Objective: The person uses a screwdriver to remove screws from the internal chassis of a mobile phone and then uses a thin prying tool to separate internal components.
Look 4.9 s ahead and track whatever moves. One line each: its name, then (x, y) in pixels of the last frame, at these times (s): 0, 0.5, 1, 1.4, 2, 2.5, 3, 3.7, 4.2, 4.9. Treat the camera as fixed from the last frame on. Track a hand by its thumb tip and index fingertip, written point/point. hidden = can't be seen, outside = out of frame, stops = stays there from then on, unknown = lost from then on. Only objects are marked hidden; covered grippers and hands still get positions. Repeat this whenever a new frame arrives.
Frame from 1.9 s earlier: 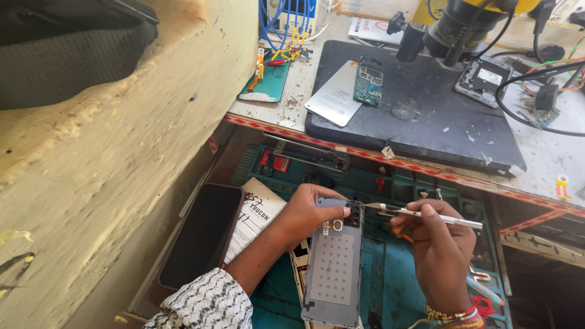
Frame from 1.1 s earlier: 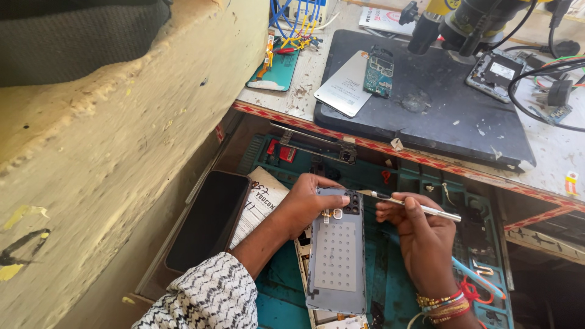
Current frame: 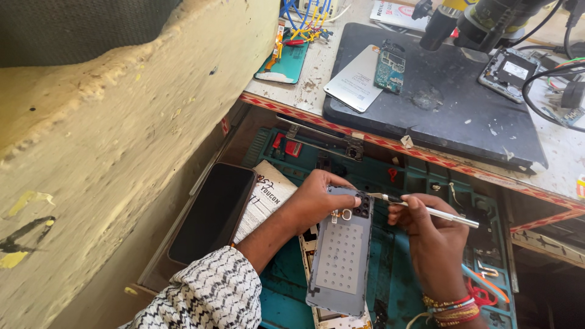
gray phone back cover: (341, 249) (342, 251) (347, 253) (342, 258) (327, 270) (330, 261) (330, 263) (333, 267) (330, 262) (330, 263)
silver precision knife: (423, 209) (420, 205) (452, 219) (431, 220) (406, 247) (378, 241) (391, 231) (386, 240) (380, 235) (392, 239)
left hand: (359, 202)/(361, 200) (361, 205)/(362, 198) (366, 209)/(364, 207) (373, 221)/(364, 218) (364, 238)/(359, 229) (363, 225)/(356, 221) (362, 225)/(357, 220) (364, 229)/(359, 220) (365, 222)/(360, 222) (365, 224)/(360, 217)
right hand: (415, 200)/(403, 196) (418, 198)/(404, 195) (433, 202)/(425, 197) (406, 206)/(391, 197) (381, 239)/(376, 231) (378, 236)/(378, 230) (387, 223)/(387, 217) (375, 230)/(376, 219) (376, 235)/(377, 224) (379, 234)/(377, 222)

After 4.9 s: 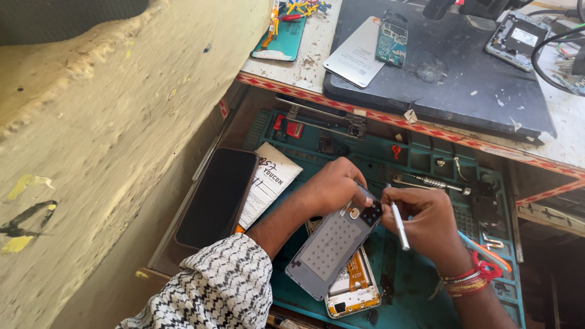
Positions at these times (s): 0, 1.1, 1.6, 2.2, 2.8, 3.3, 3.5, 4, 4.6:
gray phone back cover: (335, 242) (336, 241) (336, 244) (348, 222) (335, 159) (346, 163) stops
silver precision knife: (397, 217) (427, 204) (412, 214) (430, 202) (423, 215) (449, 209) (451, 211) (448, 206) (440, 201)
left hand: (369, 203)/(364, 197) (366, 199)/(361, 200) (370, 209)/(363, 204) (368, 168)/(378, 181) (379, 191)/(385, 137) (354, 188)/(385, 169) (352, 187)/(387, 171) (356, 190)/(388, 176) (358, 192)/(386, 180)
right hand: (383, 213)/(381, 201) (396, 196)/(399, 198) (384, 202)/(382, 195) (403, 192)/(396, 189) (393, 196)/(384, 200) (426, 196)/(419, 183) (426, 193)/(419, 184) (420, 191)/(413, 186) (416, 186)/(407, 186)

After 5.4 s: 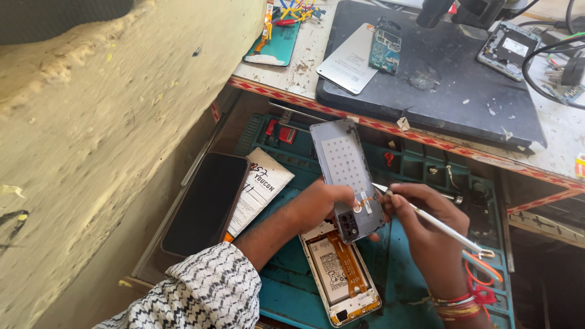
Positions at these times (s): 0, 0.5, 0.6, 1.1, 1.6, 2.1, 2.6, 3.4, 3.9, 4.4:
gray phone back cover: (347, 179) (348, 177) (348, 177) (353, 184) (359, 190) (367, 193) (366, 190) (361, 191) (364, 194) (365, 197)
silver precision knife: (427, 218) (415, 223) (414, 224) (443, 218) (426, 210) (416, 216) (427, 216) (433, 214) (423, 225) (429, 227)
left hand: (351, 200)/(366, 193) (352, 196)/(360, 202) (350, 197)/(362, 199) (354, 205)/(368, 206) (356, 213)/(376, 207) (369, 221)/(377, 217) (374, 214)/(380, 216) (364, 215)/(383, 210) (368, 220)/(381, 219) (367, 222)/(380, 218)
right hand: (397, 198)/(396, 186) (385, 200)/(385, 183) (389, 196)/(389, 179) (410, 200)/(406, 196) (402, 189)/(396, 180) (385, 200)/(387, 188) (401, 190)/(405, 182) (403, 190)/(399, 185) (396, 193)/(400, 189) (393, 194)/(397, 192)

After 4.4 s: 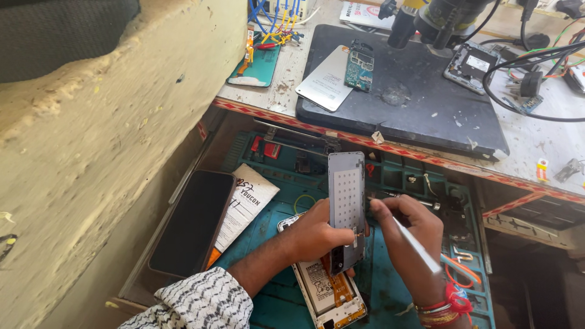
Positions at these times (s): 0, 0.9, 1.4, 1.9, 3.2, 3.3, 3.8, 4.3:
silver precision knife: (409, 237) (421, 237) (401, 202) (377, 201) (371, 194) (371, 196) (378, 189) (366, 198)
left hand: (350, 235)/(362, 230) (349, 236)/(363, 231) (350, 236)/(362, 228) (352, 242)/(356, 227) (350, 235)/(355, 224) (351, 238)/(353, 229) (350, 231)/(357, 225) (357, 243)/(346, 236)
right hand: (373, 206)/(378, 204) (387, 196)/(377, 201) (371, 212)/(369, 205) (365, 217)/(366, 216) (365, 219)/(360, 217) (364, 219)/(359, 216) (373, 214)/(362, 212) (364, 217)/(365, 214)

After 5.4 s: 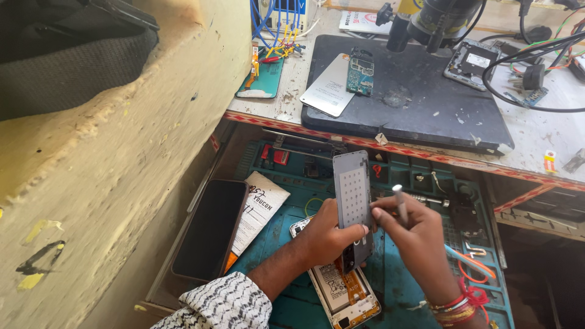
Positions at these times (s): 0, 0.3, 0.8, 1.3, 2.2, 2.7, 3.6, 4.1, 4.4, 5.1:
gray phone back cover: (354, 207) (356, 214) (366, 223) (362, 235) (366, 241) (368, 243) (364, 240) (367, 239) (366, 235) (363, 234)
silver precision knife: (401, 207) (392, 217) (430, 199) (405, 197) (412, 195) (416, 200) (402, 208) (385, 218) (406, 209) (399, 204)
left hand: (363, 230)/(365, 227) (364, 236)/(365, 228) (361, 212)/(388, 228) (375, 222)/(383, 241) (384, 241)/(384, 252) (386, 244)/(384, 247) (386, 238)/(380, 243) (390, 242)/(390, 245) (386, 235)/(381, 238) (383, 237)/(377, 237)
right hand: (381, 214)/(378, 211) (374, 218)/(375, 216) (390, 206)/(380, 203) (384, 210)/(382, 202) (388, 220)/(380, 214) (392, 215)/(387, 216) (391, 215)/(384, 208) (384, 217)/(387, 205) (395, 207)/(395, 210) (385, 207)/(382, 205)

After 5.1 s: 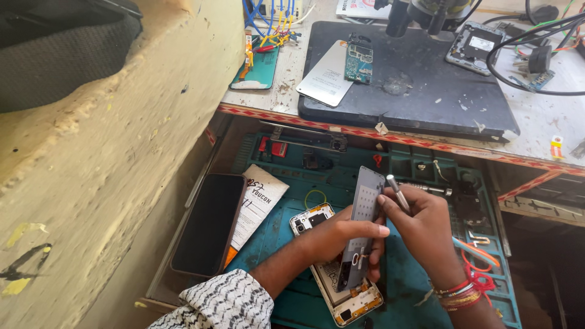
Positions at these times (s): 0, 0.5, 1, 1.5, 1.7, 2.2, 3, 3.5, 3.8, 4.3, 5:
gray phone back cover: (362, 227) (365, 228) (367, 224) (357, 222) (361, 223) (362, 225) (363, 226) (363, 226) (366, 227) (361, 224) (344, 217)
silver precision knife: (399, 195) (383, 207) (458, 201) (501, 207) (474, 183) (413, 188) (410, 190) (439, 201) (422, 197) (416, 198) (421, 188)
left hand: (382, 229)/(376, 229) (379, 222)/(388, 229) (373, 216)/(374, 236) (365, 211)/(369, 224) (370, 214)/(375, 226) (371, 219)/(377, 229) (375, 219)/(378, 230) (376, 223)/(380, 228) (377, 224)/(384, 226) (371, 221)/(380, 221) (361, 203)/(373, 210)
right hand: (385, 198)/(382, 196) (388, 202)/(391, 195) (415, 185)/(407, 191) (447, 188)/(433, 195) (436, 180)/(429, 189) (400, 189)/(395, 181) (392, 193)/(384, 191) (417, 206)/(407, 212) (402, 193)/(398, 196) (396, 191)/(394, 187) (398, 189)/(390, 188)

